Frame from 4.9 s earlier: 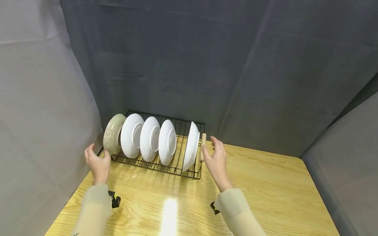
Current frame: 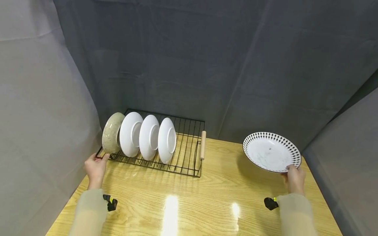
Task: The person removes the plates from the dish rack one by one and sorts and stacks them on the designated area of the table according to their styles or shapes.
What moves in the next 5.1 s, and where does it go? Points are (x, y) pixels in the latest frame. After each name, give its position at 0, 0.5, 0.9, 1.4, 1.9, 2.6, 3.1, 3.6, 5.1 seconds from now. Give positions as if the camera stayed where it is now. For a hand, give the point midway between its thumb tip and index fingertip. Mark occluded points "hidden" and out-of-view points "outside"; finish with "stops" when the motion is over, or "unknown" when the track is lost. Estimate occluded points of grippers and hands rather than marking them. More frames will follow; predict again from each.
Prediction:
white plate with black-patterned rim: (272, 152) (278, 166) (278, 171) (279, 172) (280, 173) stops
right hand: (290, 164) (292, 179) (291, 182) (291, 185) (289, 186) (285, 192) (285, 191) (305, 173) unknown

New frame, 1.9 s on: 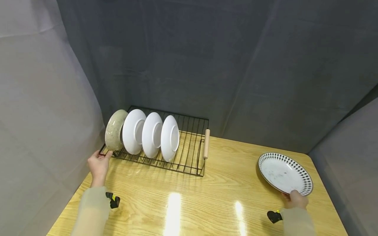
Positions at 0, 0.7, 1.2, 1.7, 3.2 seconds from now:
right hand: (295, 187) (291, 193) (291, 192) (313, 174) unknown

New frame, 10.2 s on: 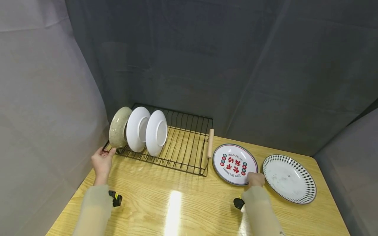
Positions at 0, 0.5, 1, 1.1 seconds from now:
right hand: (257, 176) (256, 173) (252, 143) unknown

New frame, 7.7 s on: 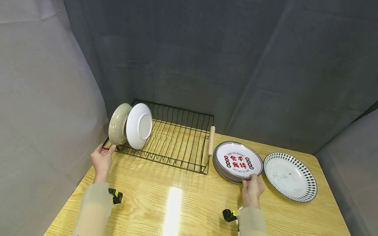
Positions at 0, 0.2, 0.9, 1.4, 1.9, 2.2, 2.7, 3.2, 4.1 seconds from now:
right hand: (253, 171) (253, 172) (253, 175) (255, 178) (254, 178) (253, 178) (261, 165) (240, 117) (162, 108)

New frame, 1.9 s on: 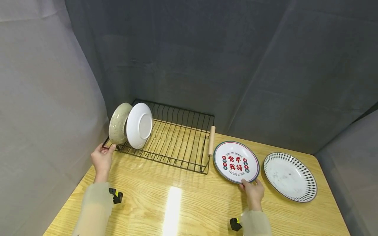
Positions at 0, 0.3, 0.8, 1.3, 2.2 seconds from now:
right hand: (254, 178) (253, 178) (261, 165) (241, 117) (162, 108)

